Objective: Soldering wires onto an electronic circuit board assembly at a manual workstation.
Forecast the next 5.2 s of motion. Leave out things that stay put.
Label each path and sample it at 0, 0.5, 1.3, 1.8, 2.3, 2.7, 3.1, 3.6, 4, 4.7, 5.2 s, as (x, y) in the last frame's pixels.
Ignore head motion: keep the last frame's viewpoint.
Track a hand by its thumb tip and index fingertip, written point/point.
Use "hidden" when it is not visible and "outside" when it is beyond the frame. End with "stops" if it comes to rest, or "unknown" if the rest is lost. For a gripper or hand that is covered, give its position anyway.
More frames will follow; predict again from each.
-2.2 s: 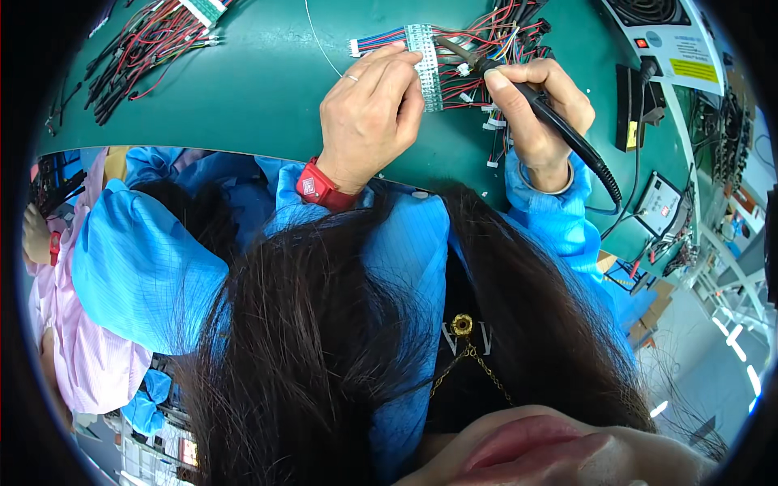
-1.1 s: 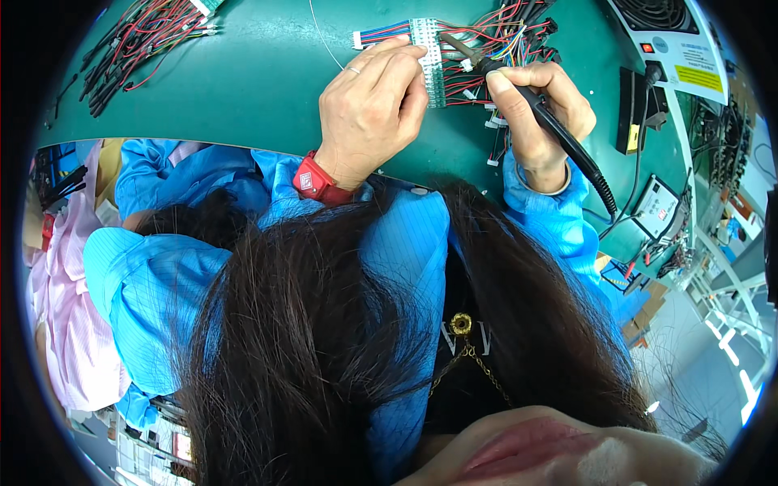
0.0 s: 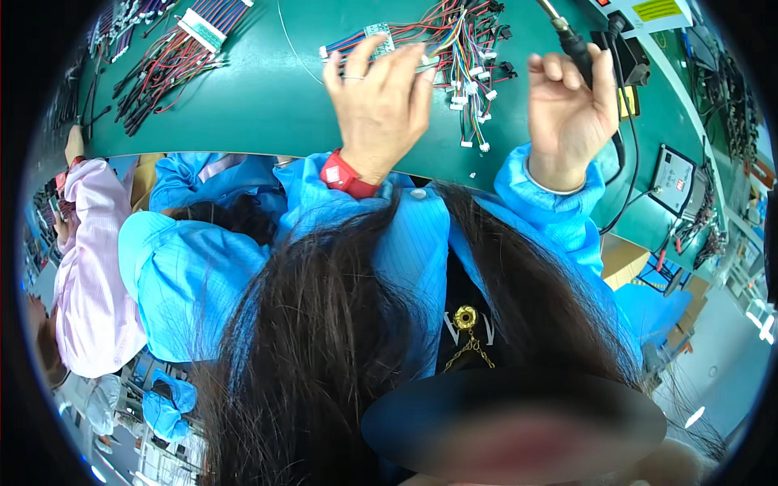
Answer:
black soldering iron: (581, 58) (478, 37) (465, 40) (473, 51) (489, 58) (488, 68) (485, 67) (484, 68) (481, 68) (482, 66) (487, 64)
green circuit board strip with wires: (387, 58) (388, 62) (395, 62) (406, 65) stops
left hand: (428, 72)/(423, 51) (425, 95)/(439, 81) (389, 61)/(384, 59) (392, 62)/(389, 59) (385, 51)/(377, 52) (382, 54)/(375, 56) (385, 53)/(376, 55) (388, 53)/(381, 58) (386, 52)/(379, 56) (390, 52)/(385, 53) (385, 62)/(379, 68)
right hand: (613, 63)/(590, 50) (498, 21)/(474, 19) (489, 31)/(462, 26) (476, 39)/(469, 36) (482, 49)/(481, 48) (482, 59)/(483, 59) (475, 60)/(480, 59) (473, 65)/(478, 61) (471, 65)/(476, 60) (471, 66)/(477, 61) (484, 61)/(486, 56)

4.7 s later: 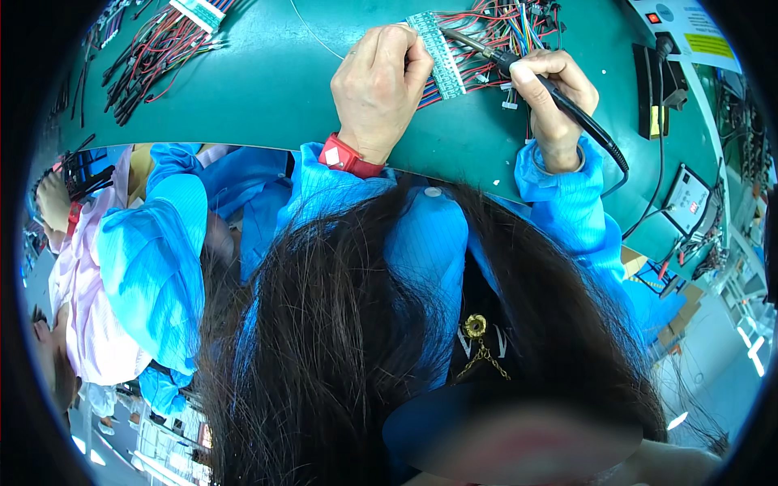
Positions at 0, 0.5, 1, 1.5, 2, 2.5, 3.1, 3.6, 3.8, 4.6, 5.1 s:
black soldering iron: (523, 70) (528, 69) (546, 83) (532, 111) (595, 92) (509, 54) (498, 54) (496, 58) (505, 70) (469, 102) (468, 94)
green circuit board strip with wires: (436, 55) (441, 61) (441, 61) (441, 61) (441, 61) (388, 54) stops
thin solder wire: (312, 32) (315, 32) (334, 58) (349, 49) (364, 43) (305, 53) (272, 52) stops
left hand: (416, 40)/(411, 40) (412, 53)/(405, 60) (430, 99)/(418, 101) (466, 143)/(459, 135) (458, 119)/(459, 113) (401, 98)/(397, 94) (371, 51)/(365, 50) stops
right hand: (510, 69)/(517, 63) (526, 65)/(527, 59) (503, 107)/(528, 73) (497, 123)/(508, 127) (635, 106)/(617, 83) (524, 36)/(499, 34) (521, 56)/(495, 51) (499, 63)/(493, 35) (505, 69)/(502, 43) (448, 94)/(459, 85) (452, 86)/(460, 75)

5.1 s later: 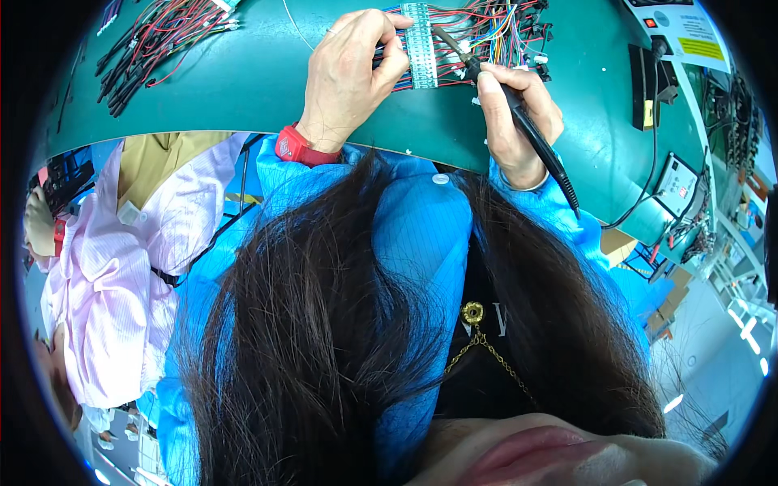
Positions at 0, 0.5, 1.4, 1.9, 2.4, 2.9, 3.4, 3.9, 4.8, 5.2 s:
black soldering iron: (494, 85) (493, 83) (495, 83) (494, 81) (497, 84) (500, 88) (494, 84) (494, 88) (508, 133) (501, 106)
thin solder wire: (295, 27) (296, 27) (297, 29) (297, 30) (300, 30) (298, 26) (294, 22) hidden hidden (297, 10)

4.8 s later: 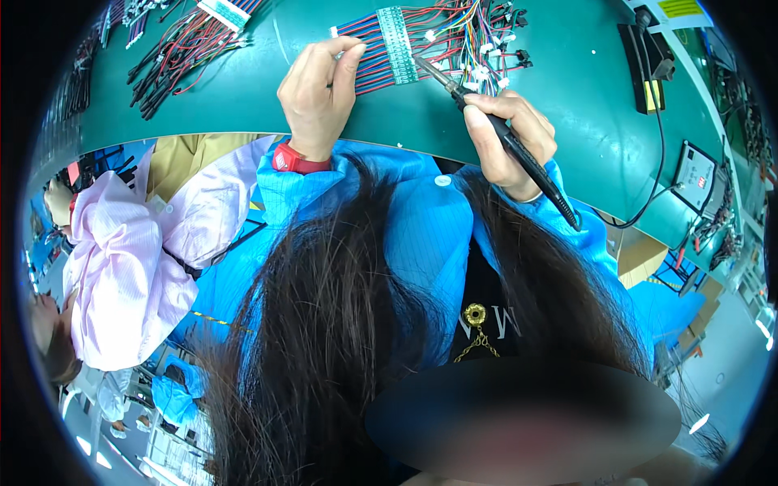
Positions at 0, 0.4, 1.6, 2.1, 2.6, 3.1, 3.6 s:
black soldering iron: (484, 117) (476, 93) (468, 79) stops
left hand: (359, 50)/(350, 51) (381, 42)/(374, 38) unknown
right hand: (467, 113)/(476, 100) (460, 88)/(467, 79) (451, 69)/(457, 58) stops

